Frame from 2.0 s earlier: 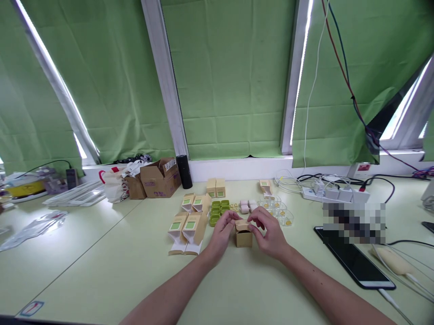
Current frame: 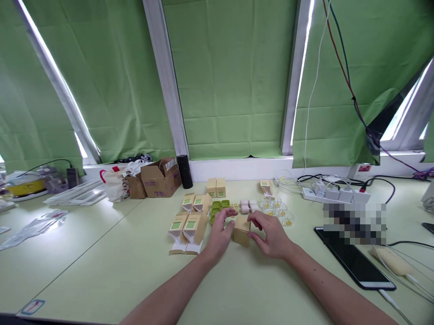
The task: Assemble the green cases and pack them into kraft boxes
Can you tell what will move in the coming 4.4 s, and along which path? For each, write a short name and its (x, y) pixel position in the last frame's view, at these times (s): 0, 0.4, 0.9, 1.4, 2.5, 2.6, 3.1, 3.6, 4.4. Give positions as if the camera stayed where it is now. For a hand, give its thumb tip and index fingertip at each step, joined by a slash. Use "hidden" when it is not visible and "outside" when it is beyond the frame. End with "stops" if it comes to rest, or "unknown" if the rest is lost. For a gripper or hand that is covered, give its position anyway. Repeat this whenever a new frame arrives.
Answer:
small kraft box: (241, 230) (243, 229) (245, 228) (247, 230) (232, 185) stops
left hand: (233, 222)/(234, 213) (230, 217)/(231, 214) (239, 228)/(241, 215) (243, 233)/(251, 217) (234, 194)/(238, 187) (235, 197)/(238, 189) (241, 206)/(239, 194) (243, 198)/(238, 188) (245, 196)/(240, 193)
right hand: (251, 233)/(250, 225) (257, 222)/(253, 217) (258, 232)/(258, 233) stops

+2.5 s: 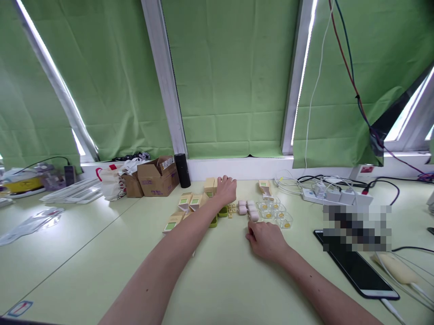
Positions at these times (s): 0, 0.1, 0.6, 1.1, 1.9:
left hand: (232, 194)/(236, 187) (232, 197)/(236, 189) (238, 207)/(237, 194) (241, 198)/(236, 188) (243, 197)/(238, 193)

